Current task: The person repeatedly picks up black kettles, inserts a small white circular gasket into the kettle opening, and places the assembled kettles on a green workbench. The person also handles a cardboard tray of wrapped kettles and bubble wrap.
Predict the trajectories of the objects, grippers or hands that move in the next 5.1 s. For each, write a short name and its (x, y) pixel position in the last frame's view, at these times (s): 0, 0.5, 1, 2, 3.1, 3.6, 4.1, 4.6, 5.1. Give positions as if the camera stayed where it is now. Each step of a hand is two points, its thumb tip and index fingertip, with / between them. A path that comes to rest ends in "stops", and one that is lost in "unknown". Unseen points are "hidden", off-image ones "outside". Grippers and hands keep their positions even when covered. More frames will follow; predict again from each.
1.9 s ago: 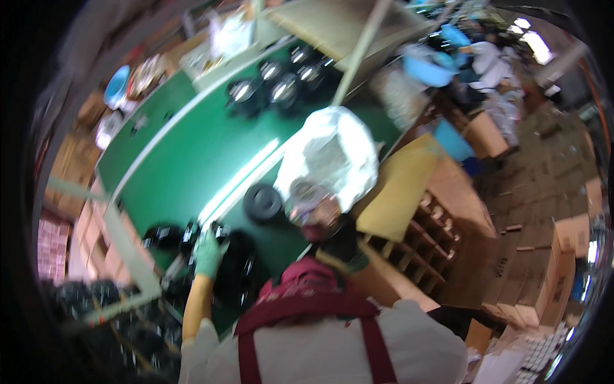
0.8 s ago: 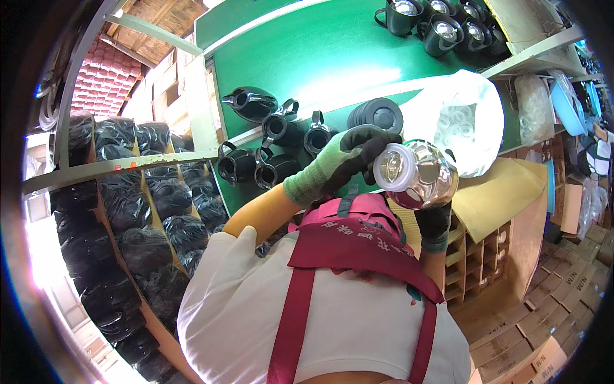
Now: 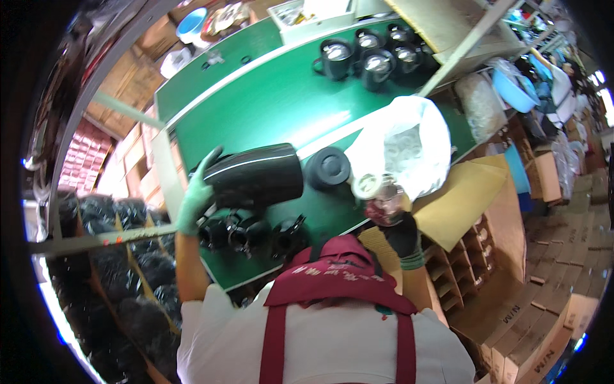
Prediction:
black kettle shell: (253, 178) (330, 192) (313, 143) (348, 81) stops
silver glass liner: (382, 200) hidden hidden (348, 75) stops
silver glass liner: hidden hidden hidden hidden (474, 200) (442, 231) (407, 208) (376, 202) (396, 193)
white ring gasket: hidden hidden hidden hidden hidden (435, 194) (384, 199) (342, 186) (394, 168)
left hand: (227, 186)/(217, 155) (290, 199)/(290, 167) (275, 150)/(270, 134) (279, 188)/(272, 157) (381, 170)/(385, 159) (429, 195)/(430, 182) (378, 219)/(385, 195) (357, 210)/(341, 166) (294, 172)/(286, 147)
right hand: (385, 212)/(375, 202) (366, 203)/(365, 163) (344, 161)/(345, 123) (521, 197)/(524, 193) (465, 198)/(483, 197) (450, 253)/(468, 231) (392, 230)/(424, 222) (383, 229)/(415, 194) (379, 220)/(389, 204)

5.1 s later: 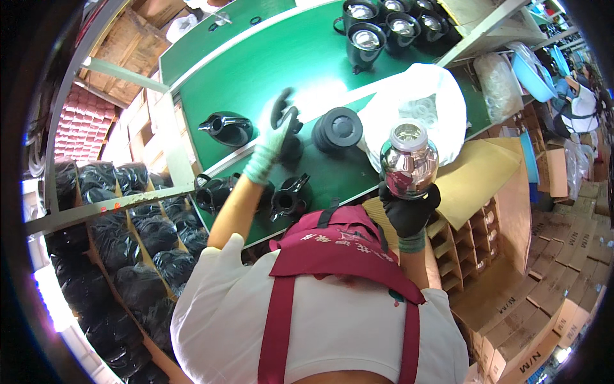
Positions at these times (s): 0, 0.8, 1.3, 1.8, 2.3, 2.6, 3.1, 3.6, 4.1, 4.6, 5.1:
black kettle shell: (286, 142) (308, 158) (308, 151) (286, 66) (334, 30) stops
black kettle shell: (227, 129) (227, 129) (227, 129) (231, 129) (282, 138) stops
silver glass liner: (409, 161) hidden hidden (295, 50) (334, 24) stops
silver glass liner: hidden hidden hidden hidden hidden hidden hidden (483, 196) (498, 218) (453, 190) (414, 166)
white ring gasket: hidden hidden hidden hidden hidden hidden hidden hidden hidden (438, 162) (387, 145)
yellow cardboard box flap: (480, 176) (480, 176) (480, 176) (480, 176) (480, 176) (480, 176) (476, 161) stops
left hand: (303, 131)/(296, 105) (267, 155)/(273, 130) (278, 149)/(282, 122) (239, 130)/(221, 115) (272, 158)/(277, 142) (284, 155)/(285, 137) (423, 216)/(430, 192) (413, 150)/(413, 144) (398, 144)/(395, 120) (421, 179)/(432, 159) (374, 177)/(380, 142)
right hand: (389, 187)/(401, 173) (370, 169)/(365, 143) (361, 156)/(351, 109) (301, 77)/(296, 58) (334, 52)/(332, 34) (532, 152)/(545, 146) (478, 202)/(492, 202) (472, 193)/(484, 196) (488, 233)/(498, 236) (449, 217)/(462, 202) (433, 192)/(416, 168)

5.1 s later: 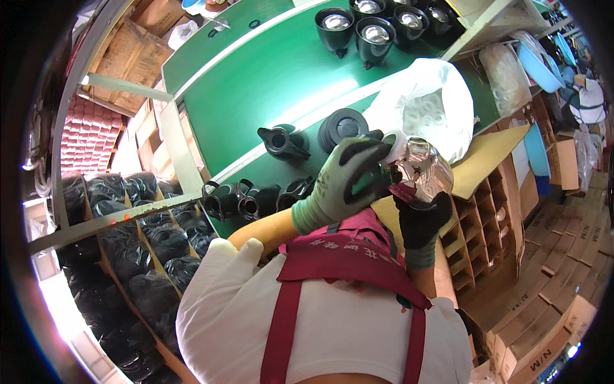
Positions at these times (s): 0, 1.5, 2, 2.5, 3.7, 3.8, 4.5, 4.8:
black kettle shell: (286, 142) (327, 168) (316, 146) (336, 53) (348, 52) stops
silver glass liner: (420, 169) hidden hidden (338, 49) (348, 47) stops
silver glass liner: hidden hidden hidden hidden hidden hidden (492, 269) (464, 241)
left hand: (379, 183)/(383, 146) (285, 167)/(291, 136) (274, 133)/(285, 113) (281, 135)/(272, 126) (437, 186)/(434, 197) (441, 156)/(435, 175) (416, 133)/(408, 122) (428, 127)/(422, 123)
right hand: (441, 195)/(424, 170) (358, 177)/(356, 140) (357, 152)/(354, 112) (339, 73)/(336, 61) (479, 261)/(486, 263) (479, 260)/(486, 262) (486, 276)/(502, 279) (458, 264)/(467, 256)

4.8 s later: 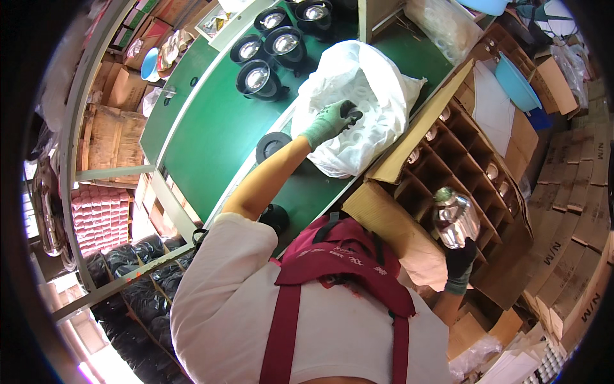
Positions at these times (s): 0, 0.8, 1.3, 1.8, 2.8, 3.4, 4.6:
black kettle shell: (273, 220) (273, 220) (273, 220) (264, 227) (259, 201) (207, 127) (234, 76)
black kettle shell: (230, 235) (230, 235) (230, 235) (230, 235) (230, 235) (230, 235) (269, 196)
silver glass liner: (455, 218) (334, 191) (296, 206) (309, 194) hidden (203, 111) (228, 71)
white ring gasket: (354, 116) (295, 187) (303, 194) (311, 182) hidden hidden hidden
left hand: (359, 115)/(355, 113) (260, 190)/(273, 179) (218, 192)/(250, 168) (250, 214)/(247, 193) (220, 223)/(217, 191) (217, 211)/(199, 202) (258, 200)/(254, 173)
right hand: (453, 245)/(463, 234) (342, 221)/(360, 201) (298, 230)/(305, 196) (312, 222)/(317, 185) (286, 188)/(274, 164) (222, 135)/(211, 117) (467, 187)/(473, 186)

